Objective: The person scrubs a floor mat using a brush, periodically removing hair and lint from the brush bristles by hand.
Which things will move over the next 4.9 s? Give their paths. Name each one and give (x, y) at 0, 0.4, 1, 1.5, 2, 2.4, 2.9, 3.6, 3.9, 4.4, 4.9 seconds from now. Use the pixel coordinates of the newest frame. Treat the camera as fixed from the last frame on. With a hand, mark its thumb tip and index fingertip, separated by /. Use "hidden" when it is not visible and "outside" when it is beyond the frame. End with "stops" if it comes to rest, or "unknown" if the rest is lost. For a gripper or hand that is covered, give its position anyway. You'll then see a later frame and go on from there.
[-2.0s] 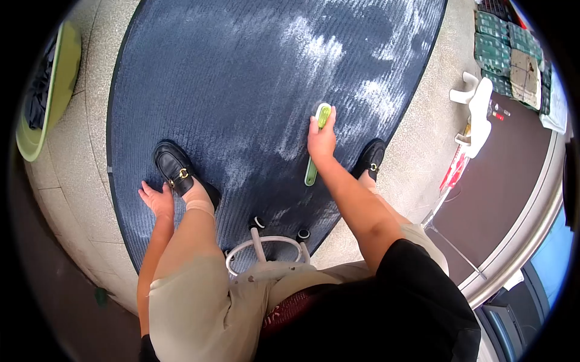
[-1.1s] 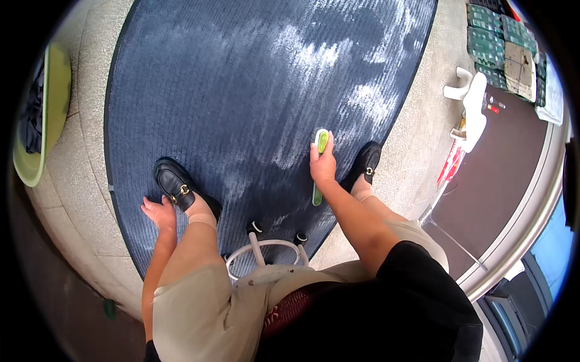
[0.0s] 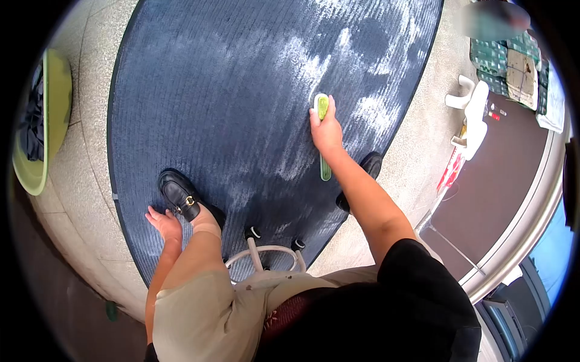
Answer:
green long-handled scrub brush: (323, 132) (322, 108) (355, 114) (368, 112) (378, 107) (319, 91) (306, 104) (309, 36) (279, 104) (261, 108) (250, 99)
right hand: (315, 105)/(338, 92) (312, 90)/(335, 77) (350, 91)/(370, 87) (364, 90)/(381, 88) (372, 86)/(384, 88) (310, 82)/(332, 66) (294, 90)/(317, 69) (294, 21)/(323, 9) (266, 91)/(288, 64) (251, 97)/(266, 66) (239, 94)/(250, 61)

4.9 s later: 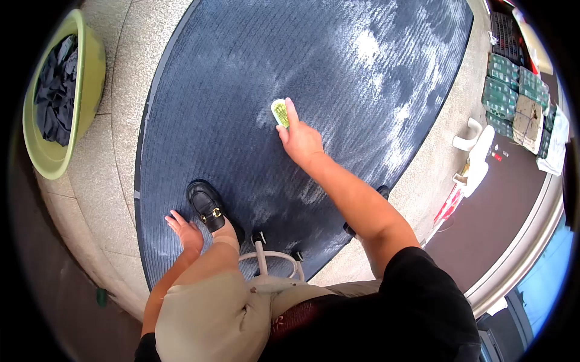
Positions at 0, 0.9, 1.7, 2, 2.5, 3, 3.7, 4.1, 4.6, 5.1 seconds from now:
green long-handled scrub brush: (290, 130) (282, 118) (337, 267) (361, 306) (259, 237) (378, 98) (340, 23) (301, 44) (272, 74) (255, 68)
left hand: (190, 223)/(170, 211) (186, 221)/(169, 206) (178, 202)/(171, 189) (164, 230)/(165, 221) (149, 201)/(149, 193) (133, 199)/(132, 193) (127, 161)/(127, 152) (128, 159)/(132, 157) (129, 163)/(133, 161) (130, 185)/(133, 183)
right hand: (281, 124)/(295, 95) (274, 113)/(293, 88) (375, 253)/(345, 252) (424, 294)/(380, 301) (274, 191)/(246, 197) (386, 69)/(394, 82) (327, 18)/(342, 11) (284, 47)/(287, 25) (255, 78)/(253, 54) (239, 75)/(230, 52)

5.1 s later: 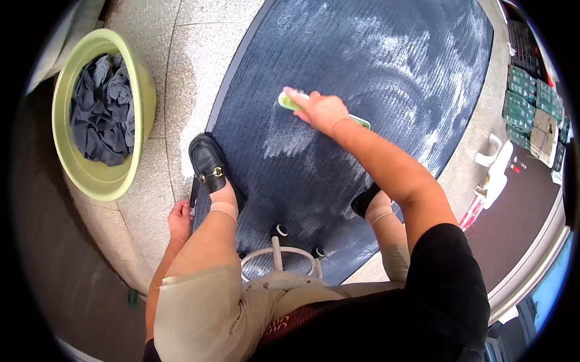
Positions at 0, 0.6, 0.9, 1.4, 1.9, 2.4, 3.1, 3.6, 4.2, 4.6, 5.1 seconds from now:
green long-handled scrub brush: (314, 109) (316, 40) (273, 123) (252, 112) (247, 113) (271, 80) outside (339, 16) (326, 2) (299, 20) (278, 36)
left hand: (185, 204)/(188, 201) (189, 181)/(193, 179) (183, 179)/(187, 177) (183, 180)/(186, 178) (180, 177)/(184, 175) (183, 155)/(186, 152) (176, 165)/(180, 163) (180, 159)/(183, 156) (176, 156)/(180, 154) (175, 165)/(179, 162) (178, 167)/(182, 164)
right hand: (299, 114)/(289, 91) (302, 45)/(305, 23) (270, 119)/(259, 93) (248, 112)/(235, 89) (236, 117)/(220, 97) (264, 80)/(253, 55) (309, 5)/outside (328, 10)/outside outside (289, 14)/(300, 1) (273, 18)/(276, 2)

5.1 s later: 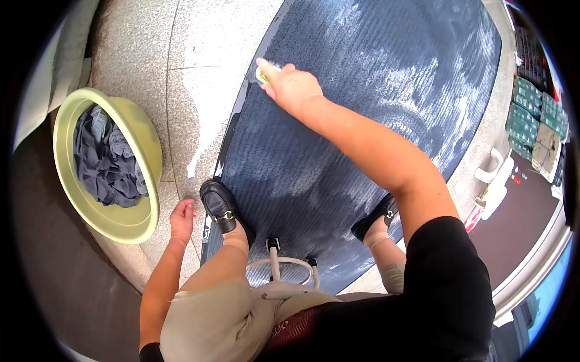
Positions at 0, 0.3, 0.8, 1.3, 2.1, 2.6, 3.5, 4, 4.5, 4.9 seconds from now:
green long-handled scrub brush: (279, 83) (343, 41) (371, 63) (368, 28) (364, 133) (377, 138) (381, 72) (357, 68) (335, 61) (330, 98)
left hand: (190, 205)/(194, 202) (186, 208)/(189, 204) (182, 213)/(185, 209) (189, 211)/(193, 207) (184, 211)/(187, 207) (179, 214)/(182, 211) (176, 224)/(179, 221) (174, 223)/(177, 221) (176, 229)/(179, 226) (186, 238)/(188, 236)
right hand: (273, 62)/(276, 40) (318, 45)/(329, 25) (355, 44)/(372, 32) (356, 25)/(370, 18) (357, 120)/(367, 97) (368, 118)/(384, 100) (370, 49)/(387, 39) (345, 46)/(361, 31) (323, 46)/(338, 29) (310, 83)/(325, 61)

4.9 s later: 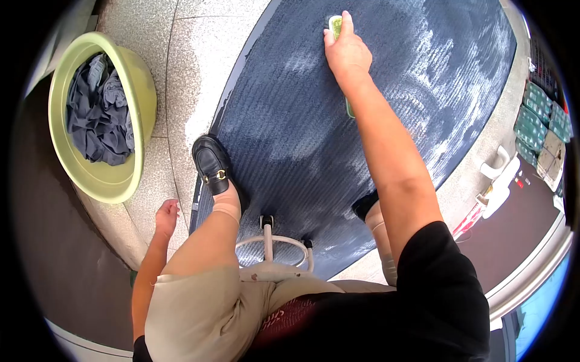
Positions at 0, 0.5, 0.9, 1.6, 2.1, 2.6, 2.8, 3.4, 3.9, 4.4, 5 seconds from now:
green long-handled scrub brush: (342, 56) (331, 74) (303, 113) (304, 54) (314, 47) (371, 60) (320, 148) (334, 170) (364, 145) (372, 153) (389, 133)
left hand: (175, 204)/(178, 202) (184, 209)/(187, 209) (186, 209)/(188, 209) (185, 204)/(188, 203) (180, 202)/(182, 201) (177, 197)/(179, 197) (178, 196)/(180, 195) (181, 206)/(183, 206) (174, 208)/(176, 208) stops
right hand: (322, 38)/(339, 19) (311, 72)/(320, 48) (293, 113)/(288, 90) (284, 38)/(297, 17) (293, 37)/(306, 15) (349, 43)/(364, 25) (310, 139)/(318, 113) (326, 156)/(343, 136) (359, 124)/(380, 112) (370, 135)/(388, 126) (389, 114)/(404, 109)

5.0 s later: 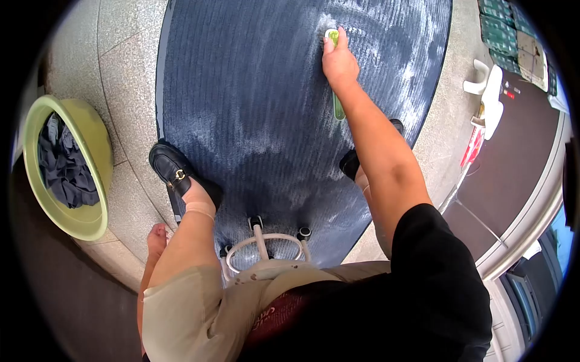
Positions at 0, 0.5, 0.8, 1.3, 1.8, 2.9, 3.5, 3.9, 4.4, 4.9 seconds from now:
green long-handled scrub brush: (335, 69) (331, 47) (310, 112) (316, 137) (335, 78) (326, 127) (302, 142) (303, 89) (291, 79) (275, 59)
left hand: (162, 226)/(165, 224) (154, 211)/(157, 210) (159, 213)/(162, 212) (160, 219)/(164, 216) (157, 221)/(161, 219) (159, 226)/(161, 226) (169, 229)/(171, 227) (159, 226)/(161, 225) (162, 224)/(164, 224) (158, 211)/(161, 210)
right hand: (325, 49)/(341, 39) (322, 21)/(339, 12) (298, 87)/(314, 68) (309, 114)/(327, 97) (331, 54)/(348, 46) (318, 109)/(336, 94) (293, 122)/(312, 104) (291, 66)/(312, 51) (280, 50)/(303, 37) (264, 31)/(290, 18)

